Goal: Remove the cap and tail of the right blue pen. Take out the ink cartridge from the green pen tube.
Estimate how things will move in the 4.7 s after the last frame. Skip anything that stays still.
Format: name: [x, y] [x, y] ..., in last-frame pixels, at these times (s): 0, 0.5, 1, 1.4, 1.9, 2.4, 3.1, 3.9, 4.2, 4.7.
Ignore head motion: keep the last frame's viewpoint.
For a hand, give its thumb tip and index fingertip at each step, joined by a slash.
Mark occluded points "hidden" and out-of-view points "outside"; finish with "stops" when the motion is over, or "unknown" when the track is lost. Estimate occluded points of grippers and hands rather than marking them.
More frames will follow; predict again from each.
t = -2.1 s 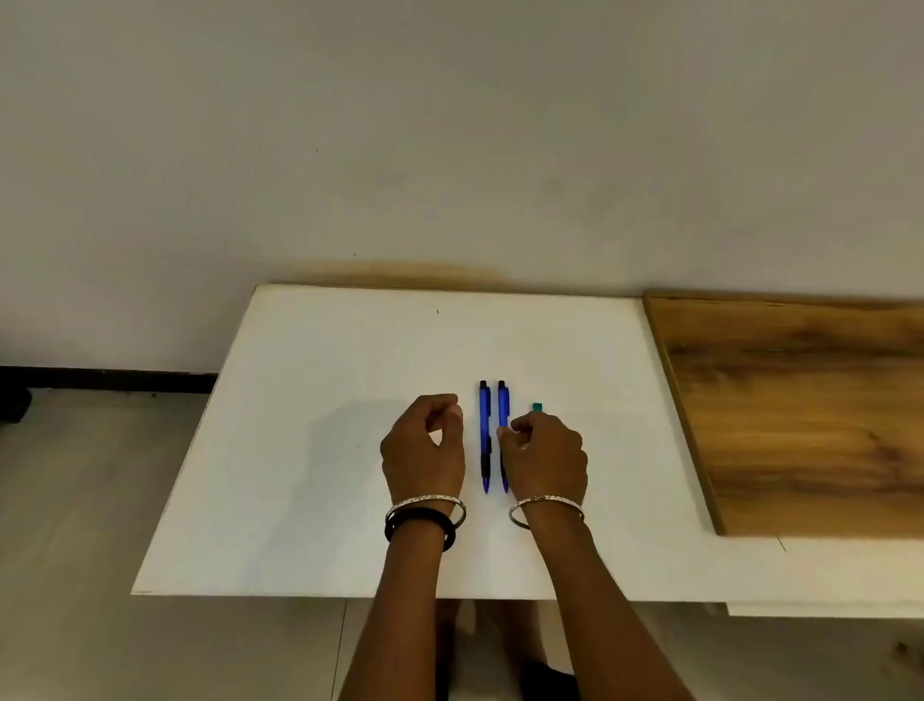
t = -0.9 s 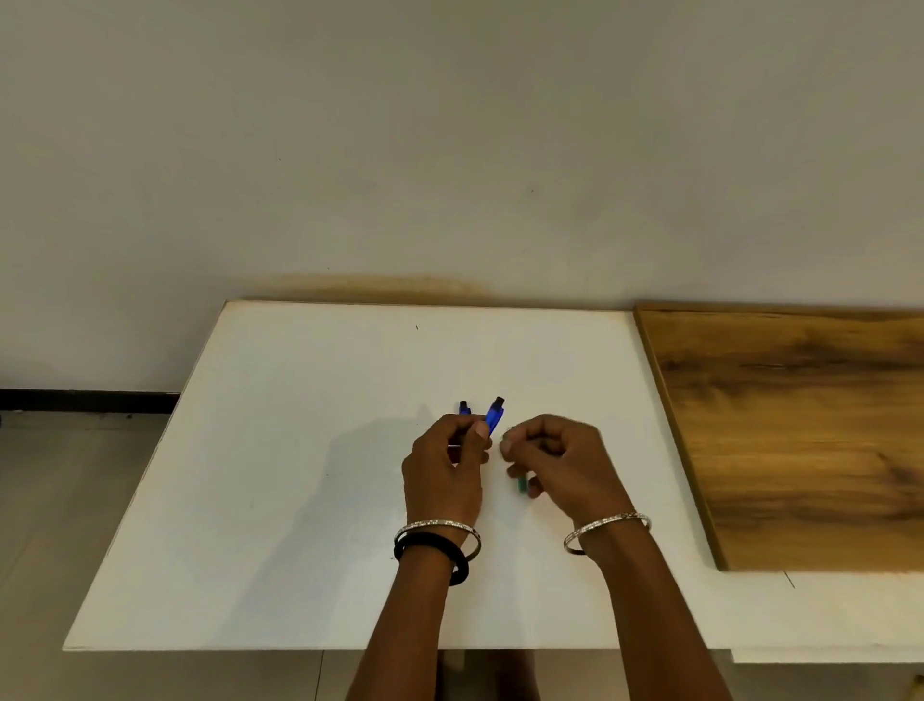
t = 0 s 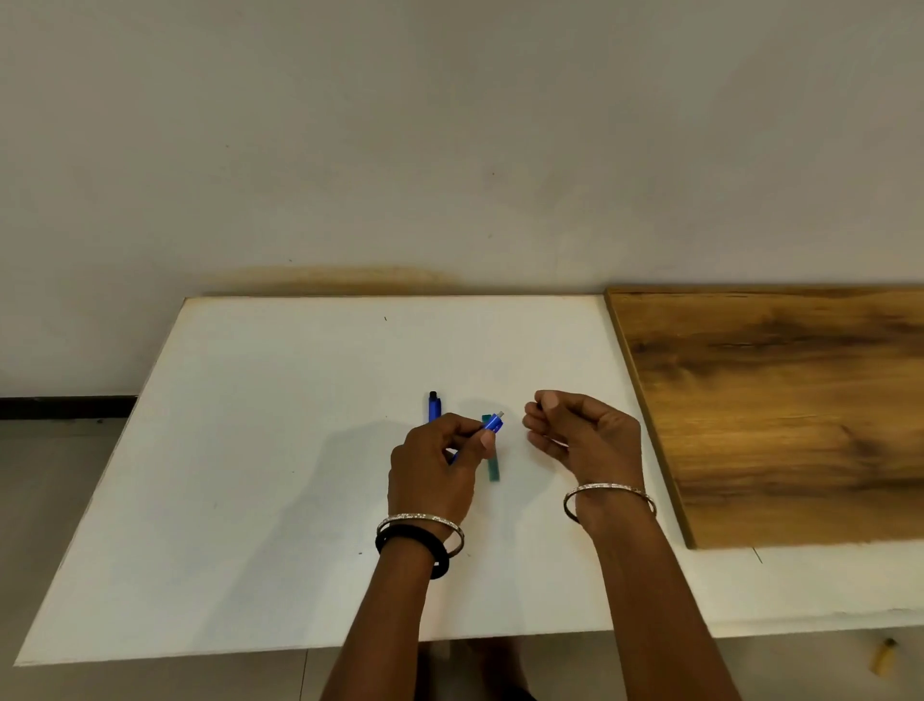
blue mechanical pencil: [469, 442] [470, 441] [468, 443] [473, 445] [467, 440] [460, 433] [449, 434] [437, 430] [454, 434] [467, 440]
green translucent refill tube: [492, 457] [492, 457] [492, 457] [492, 457] [492, 457] [492, 457] [487, 448] [471, 419] [487, 430] [505, 435]
small green tube cap: [487, 418] [487, 418] [487, 418] [487, 418] [487, 418] [487, 418] [479, 424] [469, 385] [491, 398] [516, 405]
small black pencil cap: [516, 418] [541, 431] [541, 432] [541, 433] [541, 434] [541, 434] [541, 434] hidden hidden hidden
tiny pencil eraser plug: [501, 413] [500, 411] hidden hidden hidden [561, 447] hidden hidden hidden hidden
left hand: [488, 427]/[489, 431] [490, 427]/[488, 424] [488, 427]/[484, 423] [492, 431]/[490, 428] [484, 419]/[485, 425] [468, 411]/[470, 419] [453, 411]/[455, 416] [469, 410]/[467, 419] [486, 418]/[482, 422] [492, 428]/[485, 430]
right hand: [543, 398]/[541, 396] [534, 423]/[543, 411] [499, 402]/[496, 406] [507, 409]/[505, 412] [567, 428]/[565, 425] [565, 427]/[570, 415] [485, 446]/[501, 449] [475, 421]/[474, 428] [514, 397]/[509, 393] [526, 398]/[516, 405]

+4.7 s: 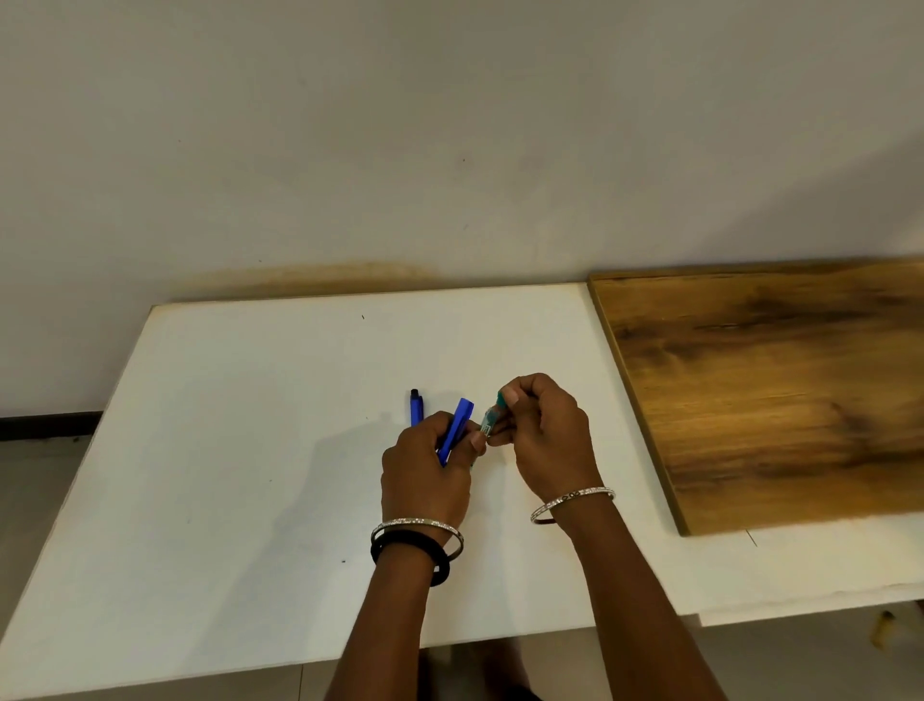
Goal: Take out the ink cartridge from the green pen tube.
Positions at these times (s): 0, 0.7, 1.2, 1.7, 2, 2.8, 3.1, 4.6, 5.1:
blue mechanical pencil: [452, 438] [437, 437] [438, 435] [427, 430] [432, 433] [441, 426] [439, 433] [444, 449] [453, 457]
green translucent refill tube: [484, 431] [469, 432] [472, 435] [469, 431] [471, 428] [472, 434] [476, 428] [474, 454] [475, 453]
small green tube cap: [501, 399] [498, 454] stops
left hand: [478, 424]/[471, 427] [464, 420]/[459, 419] [466, 416]/[460, 417] [457, 410]/[449, 412] [463, 414]/[454, 422] [465, 408]/[450, 410] [466, 415]/[447, 422] [476, 438]/[472, 449] [476, 446]/[457, 469]
right hand: [511, 391]/[502, 399] [498, 432]/[511, 441] [494, 427]/[485, 426] [495, 434]/[485, 424] [499, 425]/[492, 419] [492, 436]/[484, 429] [500, 427]/[493, 416] [538, 382]/[530, 390] [554, 382]/[545, 391]

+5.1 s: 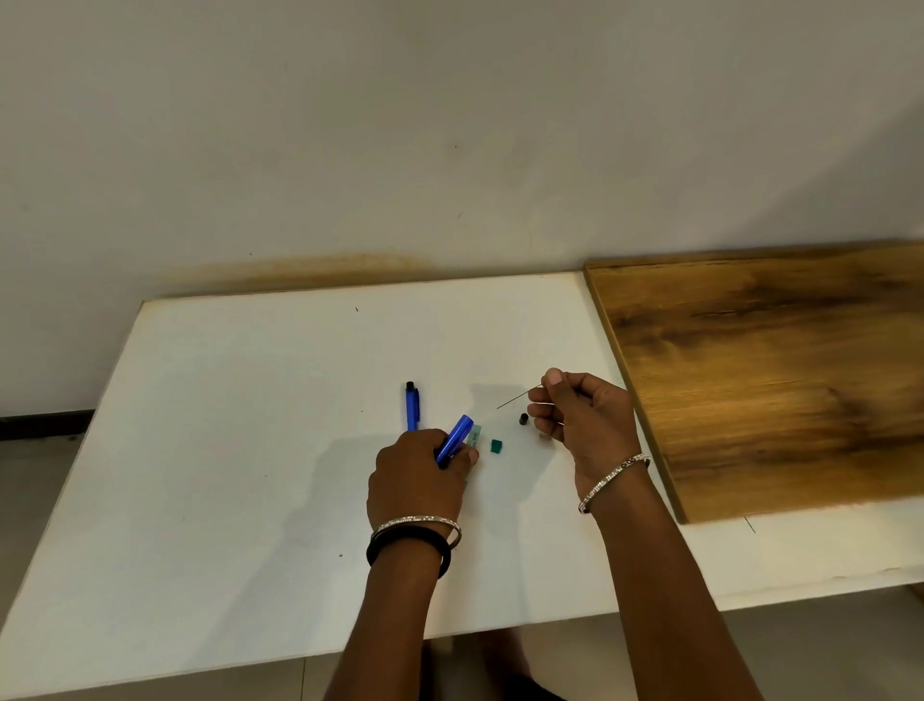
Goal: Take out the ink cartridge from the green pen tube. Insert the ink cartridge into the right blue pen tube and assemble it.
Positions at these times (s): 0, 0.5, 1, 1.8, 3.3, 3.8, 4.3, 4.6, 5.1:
blue mechanical pencil: [449, 448] [457, 432] [459, 430] [458, 430] [454, 431] [458, 433] [460, 436] [462, 435] [453, 427]
green translucent refill tube: [471, 444] hidden hidden hidden [470, 466] hidden hidden hidden hidden
tiny pencil eraser plug: hidden [544, 435] [544, 435] hidden [501, 386] [489, 399] [489, 405] [484, 399] [476, 390]
thin pencil lead: [521, 395] [523, 378] [511, 376] [495, 387] hidden hidden hidden hidden hidden
left hand: [472, 437]/[453, 460] [491, 414]/[479, 419] [496, 412]/[483, 402] [495, 412]/[478, 397] [484, 413]/[474, 404] [488, 418]/[476, 405] [488, 424]/[476, 410] [493, 424]/[482, 414] [482, 412]/[474, 416]
right hand: [550, 371]/[541, 381] [556, 354]/[543, 360] [546, 344]/[531, 352] [514, 360]/[504, 367] [512, 386]/[506, 368] [498, 401]/[495, 385] [497, 407]/[492, 393] [502, 412]/[491, 395] [553, 396]/[549, 388]

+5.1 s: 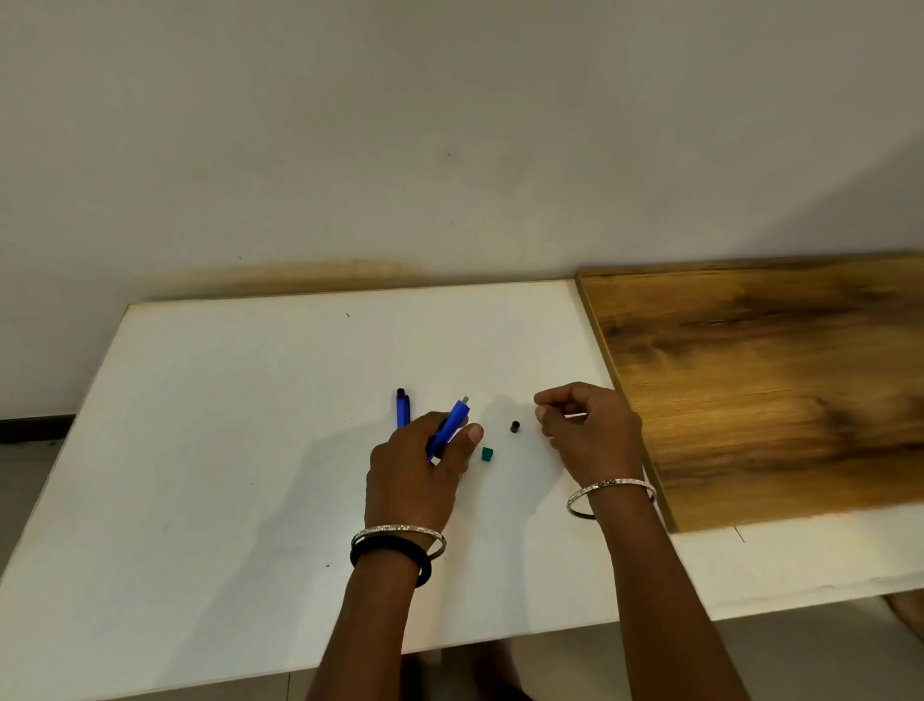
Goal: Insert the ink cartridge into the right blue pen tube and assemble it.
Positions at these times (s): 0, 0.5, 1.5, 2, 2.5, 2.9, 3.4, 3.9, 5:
blue mechanical pencil: [443, 437] [451, 439] [454, 443] [475, 424] [579, 426] [583, 426] [587, 423] stops
small black pencil cap: [514, 426] hidden hidden [511, 382] [643, 391] [650, 400] [655, 392] [655, 390] [662, 379]
left hand: [473, 421]/[465, 425] [473, 425]/[459, 418] [481, 433]/[466, 426] [491, 427]/[477, 407] [508, 472]/[515, 463] [509, 458]/[520, 450] stops
right hand: [544, 405]/[540, 396] [507, 417]/[511, 411] [484, 419]/[481, 407] [498, 384]/[481, 390] [639, 367]/[612, 406] [627, 376]/[625, 408] [635, 372]/[626, 404] [631, 370]/[628, 394] [644, 357]/[624, 373]

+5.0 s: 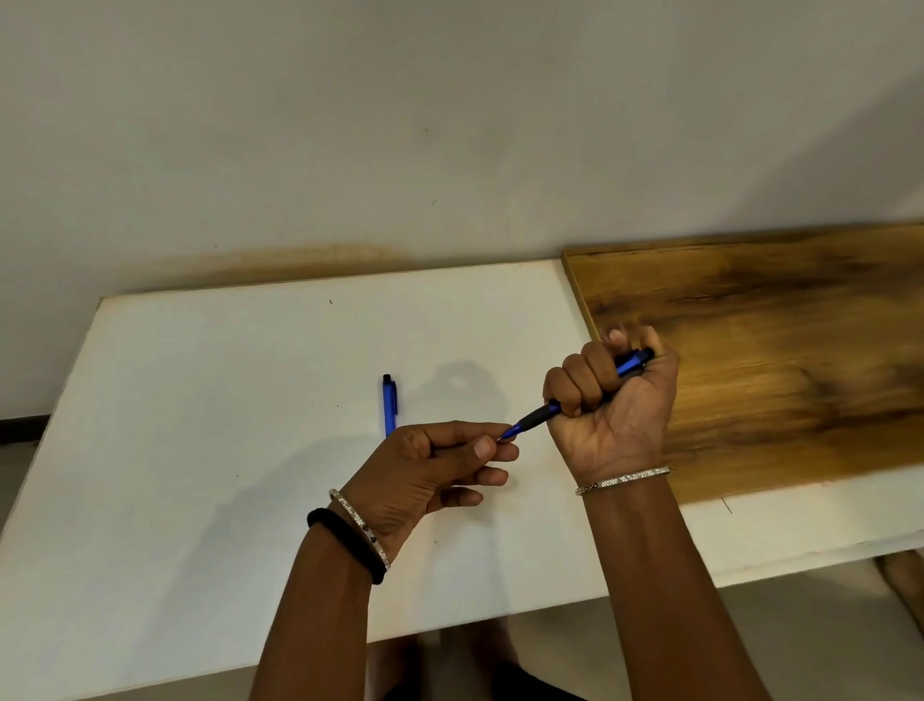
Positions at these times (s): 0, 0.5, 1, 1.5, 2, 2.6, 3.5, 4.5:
small black pencil cap: [648, 353] [644, 354] [644, 350] [630, 337] [643, 348] stops
right hand: [630, 331]/[609, 348] [621, 331]/[609, 346] [622, 329]/[607, 345] [648, 317]/[591, 346] [634, 331]/[605, 383] [634, 331]/[605, 381] [639, 328]/[608, 380] [637, 331]/[612, 381]

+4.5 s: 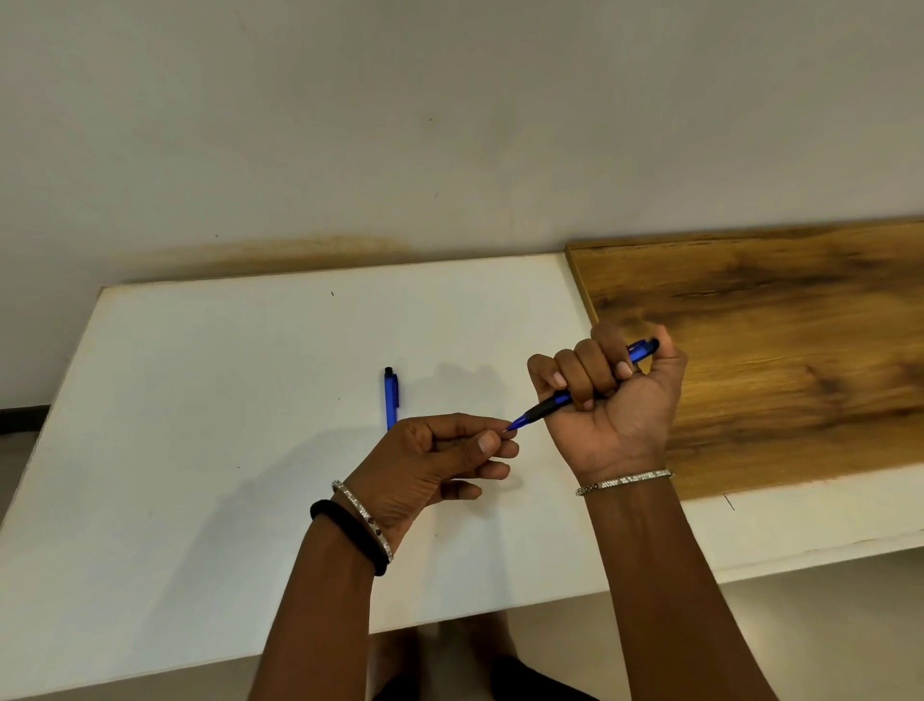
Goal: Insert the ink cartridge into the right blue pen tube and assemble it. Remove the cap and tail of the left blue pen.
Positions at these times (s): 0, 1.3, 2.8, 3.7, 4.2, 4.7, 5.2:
blue mechanical pencil: [585, 384] [513, 369] [402, 434] [405, 408] [406, 389] stops
blue mechanical pencil: [391, 415] [391, 415] [347, 402] [415, 403] [447, 407] [433, 411] [434, 411]
small black pencil cap: [654, 343] [552, 315] [411, 372] stops
small black pencil cap: [388, 370] [388, 370] [370, 341] hidden hidden hidden hidden
left hand: [500, 431]/[514, 424] [383, 404]/[391, 410] [378, 399]/[367, 400] [442, 395]/[443, 395] [459, 399]/[463, 398] [448, 401]/[455, 399] [451, 401]/[451, 397]
right hand: [642, 325]/[616, 375] [517, 329]/[508, 343] [387, 413]/[427, 391] [457, 356]/[454, 364] [482, 363]/[480, 371] [517, 372]/[516, 372] [511, 392]/[513, 384]

